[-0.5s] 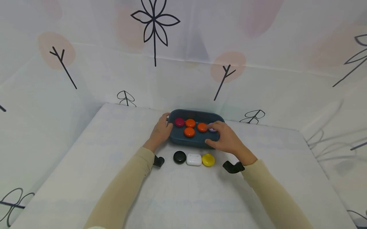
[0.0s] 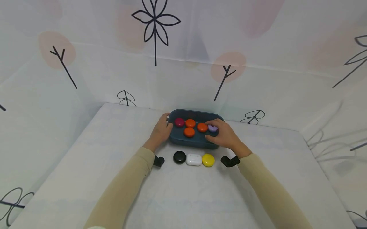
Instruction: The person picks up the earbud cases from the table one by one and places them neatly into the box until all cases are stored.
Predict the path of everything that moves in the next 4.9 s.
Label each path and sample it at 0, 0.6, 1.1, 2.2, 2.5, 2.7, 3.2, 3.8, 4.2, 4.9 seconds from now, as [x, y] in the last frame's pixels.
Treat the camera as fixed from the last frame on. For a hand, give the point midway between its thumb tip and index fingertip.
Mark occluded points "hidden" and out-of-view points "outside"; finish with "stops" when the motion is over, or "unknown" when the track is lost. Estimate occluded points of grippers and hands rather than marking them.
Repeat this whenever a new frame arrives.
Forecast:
round orange earbud case: [202, 127] [202, 127] [202, 127] [202, 127] [202, 125] [201, 125] [201, 126] [206, 129] [208, 131] [212, 134]
right hand: [211, 131] [207, 128] [205, 127] [205, 127] [204, 126] [203, 126] [203, 127] [208, 130] [210, 132] [214, 135]

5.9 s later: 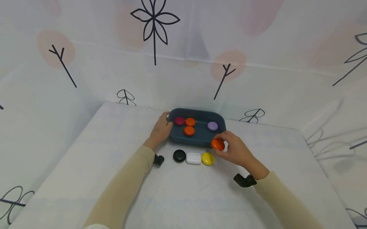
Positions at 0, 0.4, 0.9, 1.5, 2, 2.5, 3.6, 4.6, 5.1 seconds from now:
round orange earbud case: [218, 144] [220, 149] [222, 154] [221, 158] stops
right hand: [221, 147] [223, 151] [223, 157] [224, 160] [223, 161] [223, 155] [223, 143] [213, 133] [204, 130]

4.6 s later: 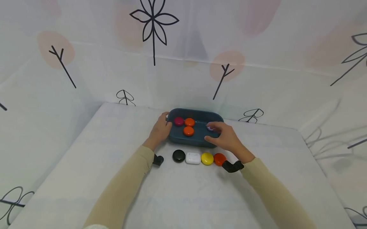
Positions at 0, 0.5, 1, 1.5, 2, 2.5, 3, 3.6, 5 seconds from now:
round orange earbud case: [189, 131] [189, 131] [189, 131] [188, 131] [188, 131] [188, 130] [189, 131] [190, 131] [183, 158]
right hand: [212, 133] [203, 130] [196, 128] [192, 129] [191, 130] [191, 130] [191, 129] [193, 131] [185, 160]

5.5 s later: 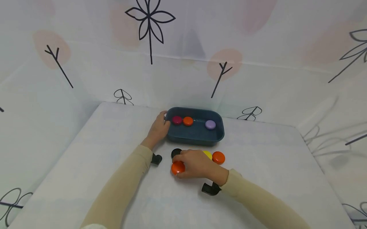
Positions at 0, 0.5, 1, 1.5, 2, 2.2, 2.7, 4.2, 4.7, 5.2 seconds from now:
right hand: [180, 170] [179, 171] [179, 170] [179, 170] [183, 161] [186, 156] [195, 143] [212, 126] stops

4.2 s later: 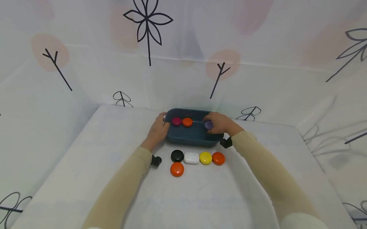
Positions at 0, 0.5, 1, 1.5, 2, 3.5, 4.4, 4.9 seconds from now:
round lavender earbud case: [209, 125] [209, 125] [209, 125] [209, 126] [208, 126] [208, 128] [203, 144] [198, 160]
right hand: [211, 127] [211, 127] [213, 127] [212, 127] [212, 127] [209, 129] [205, 147] [200, 164]

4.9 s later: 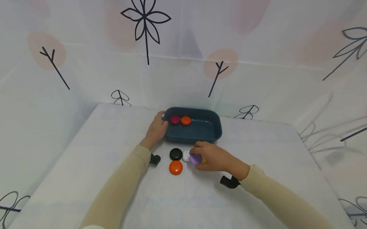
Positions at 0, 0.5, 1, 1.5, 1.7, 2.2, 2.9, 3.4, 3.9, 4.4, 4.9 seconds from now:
round lavender earbud case: [196, 158] [191, 166] [190, 168] stops
right hand: [198, 162] [194, 169] [193, 171] [192, 171] [191, 171] [192, 160] [194, 143] [194, 131] [192, 124] [190, 122] [190, 120]

